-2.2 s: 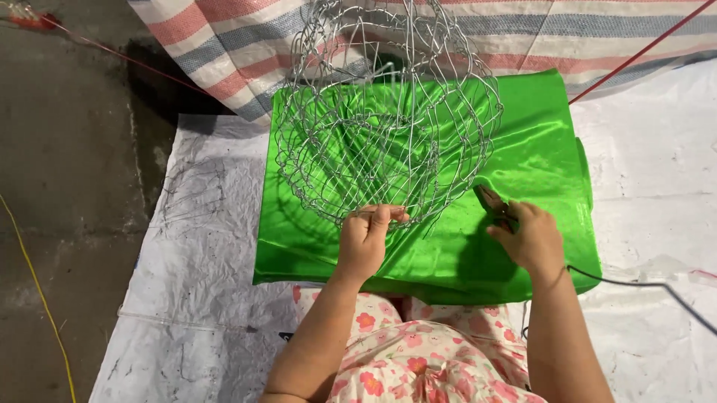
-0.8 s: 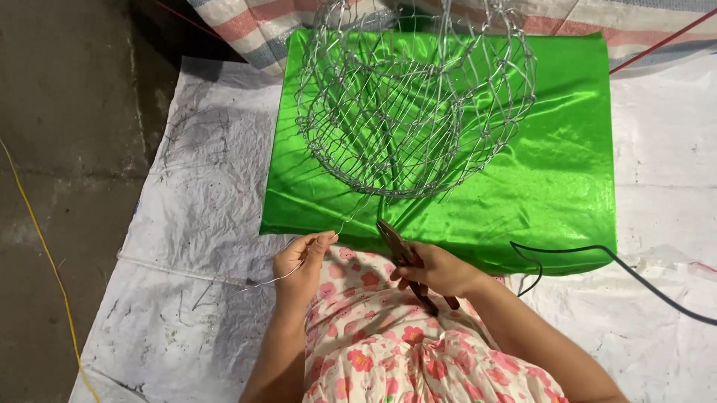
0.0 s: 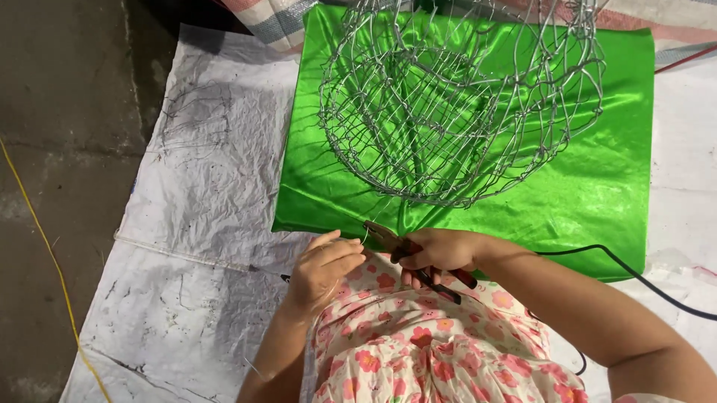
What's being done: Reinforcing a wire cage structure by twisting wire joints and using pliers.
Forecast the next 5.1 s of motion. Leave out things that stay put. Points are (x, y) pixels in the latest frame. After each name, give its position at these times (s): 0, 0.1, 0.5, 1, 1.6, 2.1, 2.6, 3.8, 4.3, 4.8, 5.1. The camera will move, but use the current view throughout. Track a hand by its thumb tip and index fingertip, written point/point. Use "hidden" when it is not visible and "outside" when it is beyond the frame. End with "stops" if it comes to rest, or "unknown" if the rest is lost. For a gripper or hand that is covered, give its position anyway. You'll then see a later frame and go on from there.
red and black pliers: (413, 256) (415, 255) (402, 261) (409, 257) (410, 251) (411, 257) (398, 249) (412, 265) (410, 259) stops
thin piece of tie wire: (334, 285) (329, 293) (332, 267) (331, 275) (331, 289) (332, 290) (333, 289) (329, 291) (338, 255) (337, 265) (341, 267)
left hand: (356, 257)/(365, 260) (355, 262)/(364, 262) (354, 242)/(359, 251) (358, 241)/(361, 243) (363, 245)/(359, 244) (364, 245)/(359, 246) (362, 246)/(356, 252) (363, 252)/(357, 258) (355, 239)/(372, 255) (367, 238)/(379, 254) (369, 239)/(378, 259)
right hand: (402, 263)/(403, 270) (403, 261)/(403, 268) (394, 264)/(391, 267) (395, 259)/(389, 264) (396, 259)/(402, 267) (400, 266)/(405, 270) (404, 264)/(405, 250) (406, 272)/(405, 271) (402, 269)/(401, 264) stops

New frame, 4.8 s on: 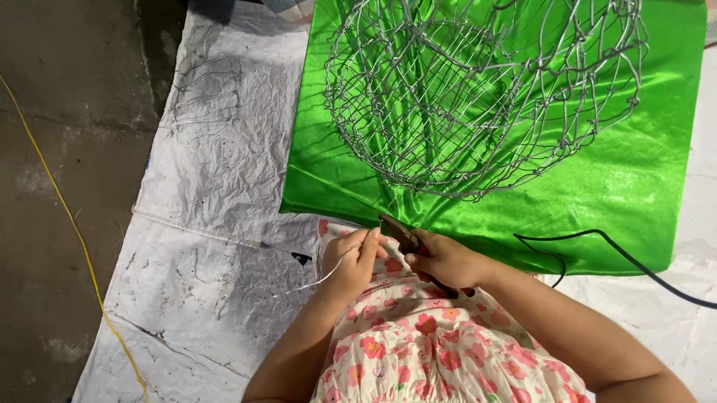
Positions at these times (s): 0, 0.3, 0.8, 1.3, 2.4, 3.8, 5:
red and black pliers: (418, 250) (419, 250) (421, 242) (416, 259) (393, 270) (392, 274) (451, 269)
thin piece of tie wire: (344, 256) (348, 259) (328, 251) (316, 243) (316, 251) (318, 257) (369, 232)
left hand: (376, 229)/(388, 246) (378, 232)/(387, 251) (340, 245)/(346, 241) (321, 240)/(324, 236) (326, 246)/(331, 248) (327, 250)/(335, 253) (384, 236)/(390, 223)
right hand: (410, 259)/(404, 253) (410, 259)/(407, 257) (411, 251)/(410, 246) (408, 276)/(407, 271) (385, 274)/(387, 280) (378, 283)/(385, 289) (445, 282)/(431, 280)

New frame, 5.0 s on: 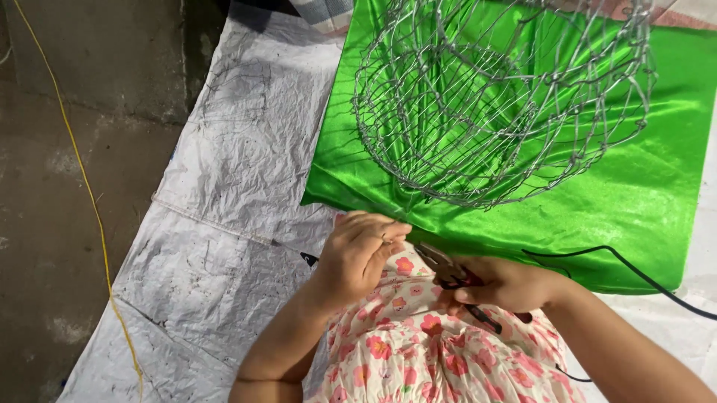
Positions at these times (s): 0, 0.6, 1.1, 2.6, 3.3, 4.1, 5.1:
red and black pliers: (463, 280) (502, 260) (508, 264) (599, 215) (599, 189) outside outside
thin piece of tie wire: (387, 235) (456, 176) (493, 149) (515, 115) (505, 130) (510, 151) (530, 129)
left hand: (400, 240)/(407, 228) (458, 182)/(466, 168) (493, 154)/(489, 139) (501, 128)/(501, 116) (506, 146)/(502, 142) (515, 161)/(514, 159) (506, 167)/(500, 143)
right hand: (457, 291)/(442, 289) (484, 272)/(469, 256) (487, 273)/(472, 259) (574, 223)/(585, 214) (580, 198)/(607, 170) (525, 148)/(529, 142) (574, 117)/(568, 114)

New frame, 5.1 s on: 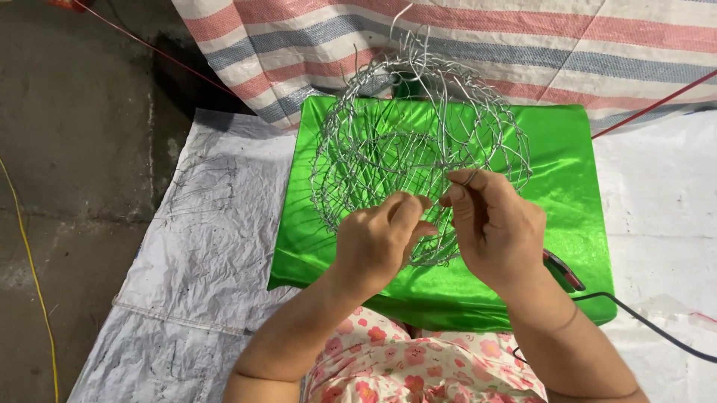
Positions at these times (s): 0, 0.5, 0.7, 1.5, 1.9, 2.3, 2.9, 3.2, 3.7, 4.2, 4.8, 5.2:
thin piece of tie wire: (438, 193) (440, 194) (443, 191) (444, 189) (445, 192) (443, 196) (449, 210) (448, 209) (450, 208) (462, 206) (464, 215) (478, 214)
left hand: (431, 222)/(423, 205) (436, 219)/(426, 213) (440, 217)/(424, 207) (435, 206)/(440, 208) (436, 208)/(443, 211) (435, 208)/(441, 216) (441, 204)/(432, 211) (439, 201)/(435, 201) (445, 204)/(442, 174) (440, 209)/(441, 177) (422, 213)/(442, 174) (427, 212)/(453, 176)
right hand: (459, 182)/(455, 180) (452, 175)/(449, 176) (460, 178)/(457, 177) (444, 166)/(450, 155) (445, 175)/(449, 157) (444, 184)/(449, 151) (442, 246)/(451, 217) (440, 243)/(458, 214) (447, 224)/(450, 204) (452, 238)/(461, 213) (467, 239)/(467, 230) (479, 222)/(478, 219)

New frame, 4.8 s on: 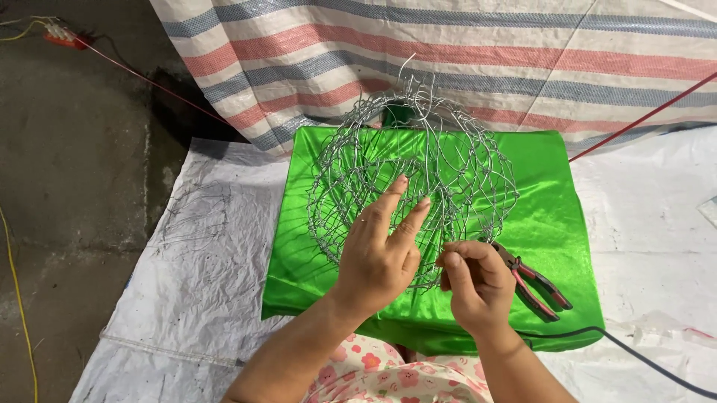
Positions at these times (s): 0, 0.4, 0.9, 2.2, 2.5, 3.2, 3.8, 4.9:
thin piece of tie wire: (448, 235) (460, 235) (459, 210) (442, 198) (440, 197) (433, 198) (434, 200) (443, 201)
left hand: (408, 235)/(425, 198) (412, 234)/(436, 200) (416, 237)/(438, 204) (441, 229)/(436, 216) (442, 228)/(434, 220) (445, 235)/(430, 230) (447, 235)/(430, 223) (436, 255)/(409, 225)
right hand: (452, 258)/(451, 250) (461, 243)/(460, 240) (466, 213)/(475, 217) (446, 198)/(445, 181) (445, 198)/(444, 184) (449, 214)/(431, 180) (448, 207)/(447, 200) (463, 217)/(456, 198)

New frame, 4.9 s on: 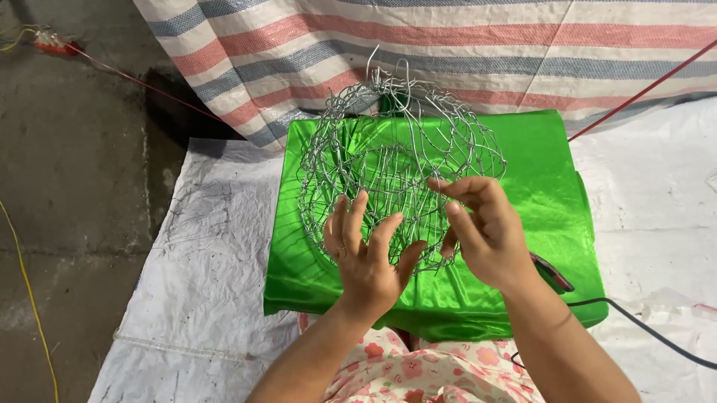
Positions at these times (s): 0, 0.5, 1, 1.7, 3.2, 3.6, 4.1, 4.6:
thin piece of tie wire: (436, 187) (426, 194) (424, 194) (423, 198) (431, 204) (434, 204) (427, 200) (426, 196)
left hand: (431, 242)/(402, 214) (388, 222)/(375, 204) (380, 229)/(380, 193) (410, 251)/(383, 180) (420, 255)/(391, 194) (418, 256)/(393, 196) (422, 256)/(391, 192) (411, 244)/(388, 191)
right hand: (457, 203)/(449, 184) (433, 211)/(419, 195) (427, 212)/(415, 198) (440, 217)/(415, 203) (443, 214)/(429, 217) (442, 217)/(426, 223) (442, 211)/(419, 208) (423, 232)/(437, 194)

